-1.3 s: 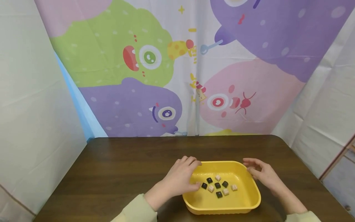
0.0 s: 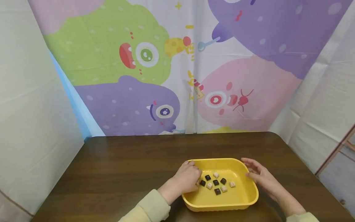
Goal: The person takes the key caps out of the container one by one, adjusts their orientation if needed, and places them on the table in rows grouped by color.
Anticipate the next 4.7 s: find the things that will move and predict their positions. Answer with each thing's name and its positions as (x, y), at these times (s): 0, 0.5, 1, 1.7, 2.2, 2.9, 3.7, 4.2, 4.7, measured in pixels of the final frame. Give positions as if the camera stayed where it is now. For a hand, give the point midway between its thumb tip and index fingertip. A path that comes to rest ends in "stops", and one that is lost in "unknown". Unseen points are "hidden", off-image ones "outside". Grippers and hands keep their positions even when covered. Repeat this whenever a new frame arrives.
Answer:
pale pink key cap: (199, 181) hidden hidden (183, 161) (170, 153) (169, 154) (168, 158) hidden hidden
left hand: (194, 179) (194, 178) (193, 174) (180, 159) (168, 152) (167, 153) (167, 156) (168, 151) (179, 153)

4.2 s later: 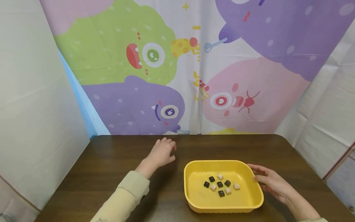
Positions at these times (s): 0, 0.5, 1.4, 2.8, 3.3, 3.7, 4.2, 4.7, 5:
pale pink key cap: (213, 187) (213, 187) (213, 187) (211, 179) (197, 165) (183, 156) (170, 151) (165, 155) (165, 157)
left hand: (172, 151) (183, 153) (210, 175) (205, 175) (193, 164) (179, 155) (169, 151) (163, 153) (163, 155)

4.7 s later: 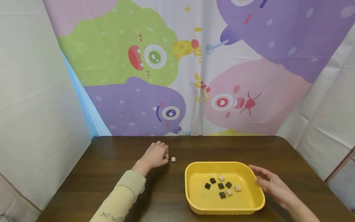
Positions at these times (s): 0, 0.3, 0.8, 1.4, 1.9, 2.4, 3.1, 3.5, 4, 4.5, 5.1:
left hand: (164, 154) (164, 156) (163, 156) (168, 153) (177, 151) (197, 155) (222, 176) (227, 182) (225, 191) stops

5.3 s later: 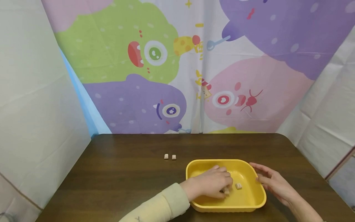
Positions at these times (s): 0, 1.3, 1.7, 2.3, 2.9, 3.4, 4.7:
pale pink key cap: (226, 191) (210, 169) (198, 159) (183, 150) (170, 146) (164, 152) (161, 156)
left hand: (223, 189) (207, 167) (197, 157) (182, 148) (169, 144) (163, 150) (160, 155)

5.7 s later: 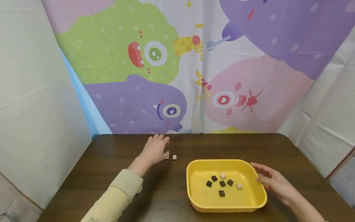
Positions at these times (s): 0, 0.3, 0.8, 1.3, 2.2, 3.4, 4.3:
left hand: (166, 146) (173, 147) (187, 151) (204, 159) (221, 167) (221, 171) (221, 171)

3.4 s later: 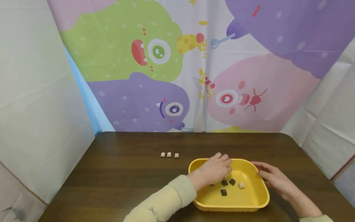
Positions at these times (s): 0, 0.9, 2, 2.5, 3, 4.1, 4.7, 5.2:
pale pink key cap: hidden hidden (214, 167) (203, 157) (193, 151) (163, 147) (157, 151) (156, 154)
left hand: (224, 170) (223, 170) (207, 163) (198, 155) (188, 149) (161, 146) (155, 149) (154, 152)

